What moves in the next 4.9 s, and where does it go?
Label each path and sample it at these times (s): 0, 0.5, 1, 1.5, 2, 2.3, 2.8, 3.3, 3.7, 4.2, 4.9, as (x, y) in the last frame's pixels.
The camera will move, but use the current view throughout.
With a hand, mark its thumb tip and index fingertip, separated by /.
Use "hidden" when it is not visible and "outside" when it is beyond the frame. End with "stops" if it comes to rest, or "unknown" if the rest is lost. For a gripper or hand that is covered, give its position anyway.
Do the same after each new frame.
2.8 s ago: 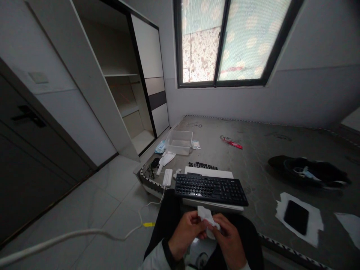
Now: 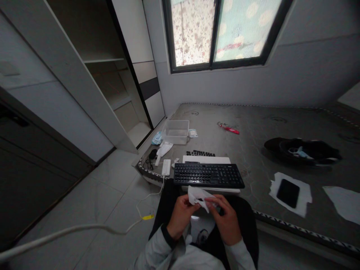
white cleaning wipe: (200, 197) (201, 200) (200, 203) (201, 205) (197, 200) (191, 197) (182, 192) (178, 184) (178, 188) stops
small black keycap: hidden hidden hidden (205, 203) (199, 196) (195, 189) (189, 182) (185, 176) (181, 173) stops
left hand: (204, 205)/(203, 198) (205, 205)/(205, 200) (206, 209)/(205, 201) (205, 209)/(206, 204) (198, 199)/(200, 204) (193, 194)/(194, 199) (182, 185)/(183, 189) (175, 181)/(176, 186) (177, 185)/(176, 191) stops
right hand: (209, 204)/(205, 201) (209, 203)/(205, 199) (207, 209)/(203, 199) (207, 207)/(204, 199) (202, 203)/(199, 197) (196, 200)/(193, 195) (184, 191)/(183, 187) (185, 175)/(186, 175) (181, 171)/(182, 173) stops

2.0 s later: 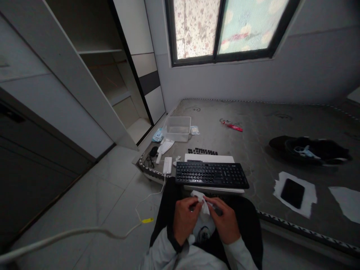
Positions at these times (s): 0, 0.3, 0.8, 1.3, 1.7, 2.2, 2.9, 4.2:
white cleaning wipe: (201, 202) (195, 200) (185, 193) (180, 184) (180, 188) (180, 189) (180, 189) (182, 196)
small black keycap: (204, 198) (199, 191) (192, 182) (187, 175) (182, 172) (182, 172) (182, 173) hidden
left hand: (203, 203)/(205, 207) (197, 197)/(198, 201) (184, 186)/(186, 190) (177, 181)/(178, 186) (179, 185)/(178, 191) (179, 186)/(178, 192) (180, 187)/(179, 192) (181, 194)/(179, 199)
right hand: (207, 206)/(203, 199) (200, 202)/(196, 197) (187, 192)/(186, 188) (187, 174)/(188, 174) (183, 170)/(184, 172) (183, 169)/(184, 173) (184, 171)/(184, 173) (184, 172)/(184, 175)

